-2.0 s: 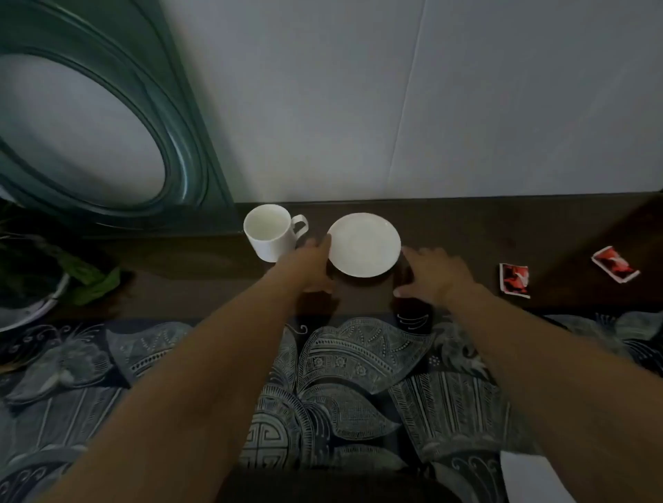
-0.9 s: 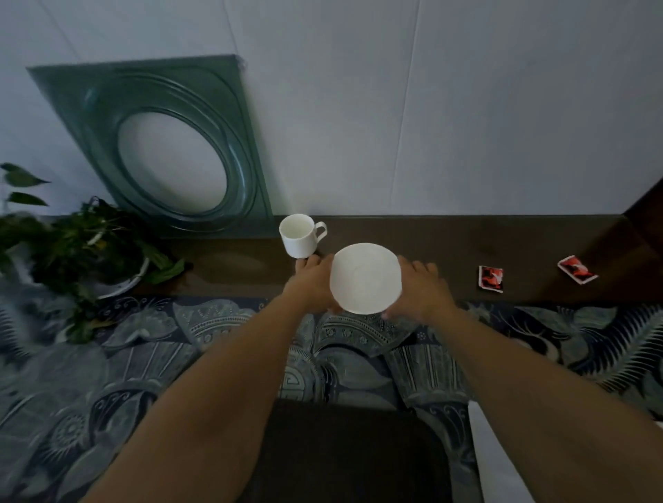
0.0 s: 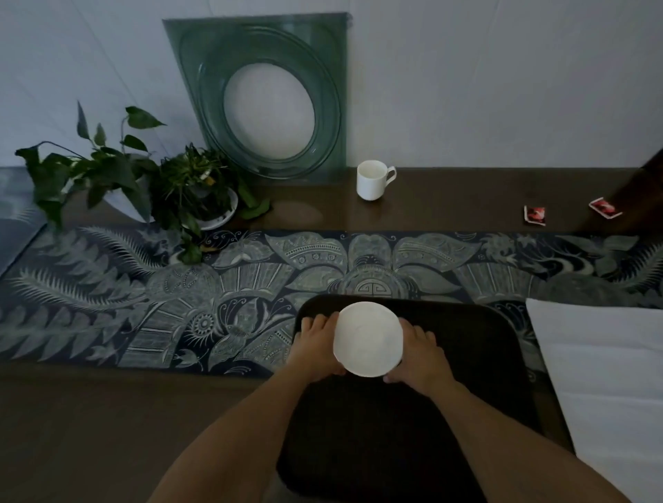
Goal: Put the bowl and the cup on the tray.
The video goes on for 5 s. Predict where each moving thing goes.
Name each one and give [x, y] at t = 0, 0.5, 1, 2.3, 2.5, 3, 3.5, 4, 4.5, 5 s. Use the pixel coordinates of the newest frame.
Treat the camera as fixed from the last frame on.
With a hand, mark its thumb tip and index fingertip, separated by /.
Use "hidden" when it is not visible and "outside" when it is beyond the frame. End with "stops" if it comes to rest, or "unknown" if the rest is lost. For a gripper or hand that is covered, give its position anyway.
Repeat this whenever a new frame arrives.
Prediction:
white saucer: [368, 339] [364, 346] [365, 351] stops
white cup with handle: [373, 179] [373, 179] [373, 179] [373, 179] [373, 179] [373, 178] [375, 183] [369, 228] [365, 316] [371, 346]
left hand: [344, 374]/[335, 311] [343, 379]/[332, 319] [346, 383]/[333, 325] [346, 244]/[342, 237] [355, 206]/[347, 195] [369, 189]/[363, 166] [366, 193]/[367, 168] [357, 245]/[363, 210] [345, 336]/[364, 291] [347, 355]/[375, 317]
right hand: [386, 379]/[399, 318] [380, 385]/[394, 324] [382, 389]/[397, 328] [413, 238]/[415, 237] [407, 204]/[411, 198] [394, 172]/[394, 171] [401, 180]/[398, 183] [398, 233]/[398, 228] [391, 341]/[392, 335] [388, 379]/[392, 373]

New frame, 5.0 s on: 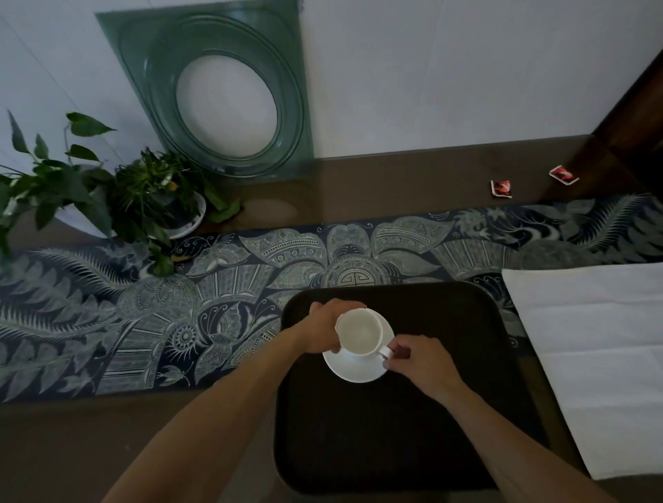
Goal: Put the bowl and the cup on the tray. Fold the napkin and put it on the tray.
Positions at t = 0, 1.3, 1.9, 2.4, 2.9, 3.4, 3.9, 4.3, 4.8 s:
white cloth napkin: [606, 353] [606, 353] [606, 353] [606, 353] [612, 348] [617, 349] [605, 322] [593, 314] [608, 309]
left hand: [338, 347]/[362, 306] [588, 464]/[554, 422] outside/[606, 451] [631, 484]/[608, 444] [630, 487]/[614, 462] [618, 442]/[603, 433] [545, 302]/[544, 299] [513, 271]/[511, 271] [524, 275]/[510, 263]
right hand: [381, 365]/[384, 358] outside outside outside outside outside outside outside/[661, 260] outside

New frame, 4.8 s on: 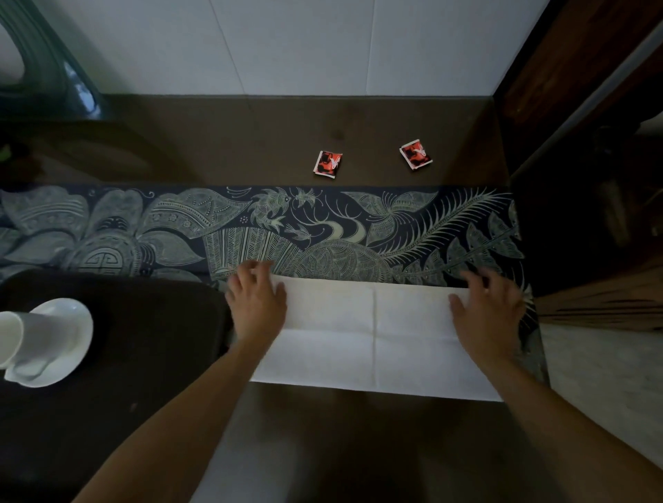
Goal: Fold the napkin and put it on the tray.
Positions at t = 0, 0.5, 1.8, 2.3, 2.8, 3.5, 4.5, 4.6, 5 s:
white cloth napkin: [374, 337] [374, 337] [373, 335] [423, 350] [432, 337] [433, 345] [429, 341] stops
left hand: [279, 287]/[267, 270] [355, 360]/[349, 325] [273, 323]/[265, 322] [399, 322]/[394, 316] [496, 349]/[483, 337] [410, 333]/[403, 307] [426, 319]/[414, 286] [426, 319]/[414, 285] [400, 315]/[383, 278]
right hand: [454, 300]/[465, 280] [383, 363]/[401, 327] [469, 380]/[492, 342] [482, 379]/[503, 344] [505, 388]/[515, 355] [455, 344]/[464, 310] [435, 318]/[445, 286] [434, 317]/[445, 284] [460, 324]/[477, 290]

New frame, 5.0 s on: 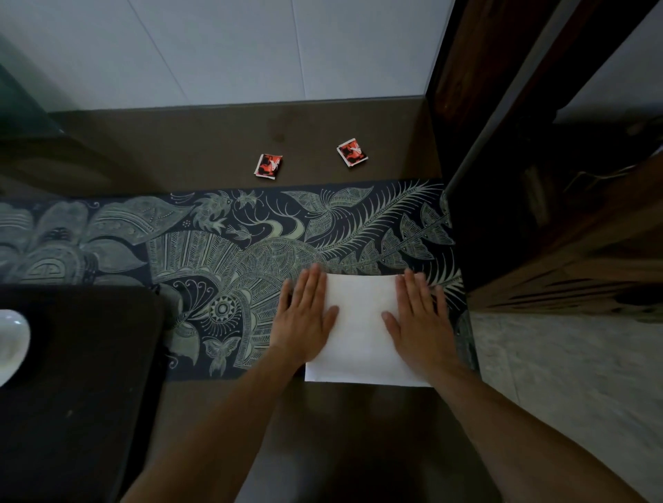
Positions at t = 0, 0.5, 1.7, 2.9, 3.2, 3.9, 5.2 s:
white cloth napkin: [365, 330] [365, 330] [368, 331] [368, 357] stops
left hand: [332, 304]/[316, 270] [342, 351]/[332, 314] [321, 283]/[326, 275] [312, 388]/[315, 380] [327, 373]/[318, 370] [353, 352]/[345, 316] [323, 360]/[318, 324]
right hand: [389, 310]/[406, 276] [383, 352]/[402, 315] [401, 286]/[396, 276] [414, 399]/[408, 384] [400, 376]/[399, 366] [368, 353]/[379, 316] [404, 360]/[413, 323]

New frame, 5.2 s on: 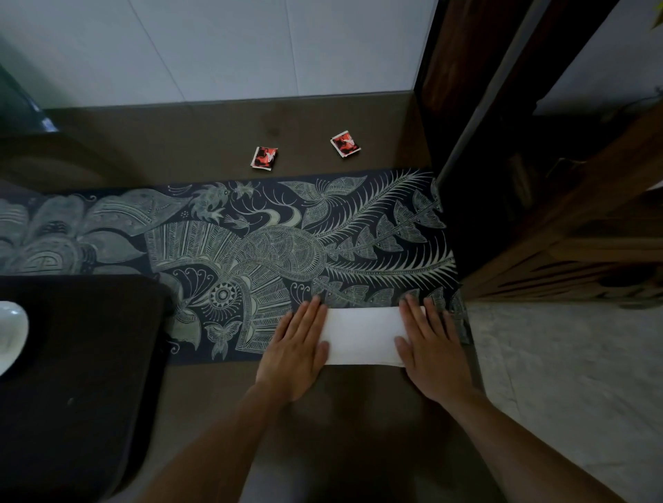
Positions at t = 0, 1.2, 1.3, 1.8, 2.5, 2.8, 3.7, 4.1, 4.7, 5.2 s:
white cloth napkin: [365, 335] [368, 344] [367, 349] [327, 362] [85, 400] outside outside outside outside outside
left hand: [323, 338]/[318, 304] [305, 333]/[310, 315] [304, 337]/[305, 319] [254, 342]/[247, 330] [20, 381]/[20, 368] outside outside/[4, 398] outside/[4, 394] outside outside
right hand: [401, 336]/[409, 301] [429, 330]/[424, 314] [428, 336]/[425, 320] [388, 327]/[392, 313] [176, 335]/[182, 316] [112, 360]/[116, 339] [115, 431]/[133, 378] [114, 434]/[134, 384] [120, 436]/[140, 387] [101, 444]/[123, 387]

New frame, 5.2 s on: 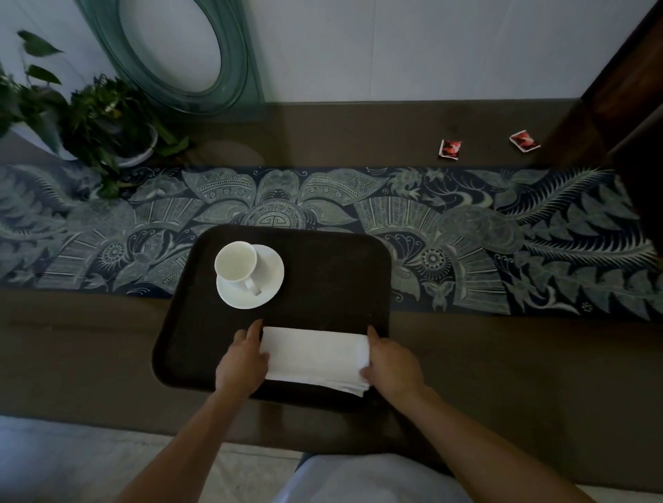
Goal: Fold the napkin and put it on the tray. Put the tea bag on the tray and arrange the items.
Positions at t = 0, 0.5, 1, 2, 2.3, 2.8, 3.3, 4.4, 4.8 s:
white cloth napkin: [315, 358] [308, 339] stops
red tea bag packet: [450, 149] [450, 149] [450, 149] [447, 154] [448, 155] [450, 159] [439, 219] [323, 289] [329, 277]
red tea bag packet: [524, 141] [524, 141] [524, 141] [519, 145] [526, 148] [535, 183] [515, 235] [359, 290] [348, 273]
left hand: [264, 351]/[257, 319] [419, 292]/[408, 272] [455, 248]/[444, 243] [447, 154]/[447, 142] [445, 159]/[444, 141] [449, 157]/[447, 154] [438, 227]/[443, 219] [323, 287]/[325, 279] [328, 273]/[331, 267]
right hand: [361, 363]/[369, 321] [495, 291]/[496, 283] [544, 251]/[542, 252] [521, 147]/[523, 131] [528, 152]/[530, 137] [539, 187]/[537, 175] [517, 243]/[520, 232] [361, 289]/[364, 277] [350, 268]/[353, 260]

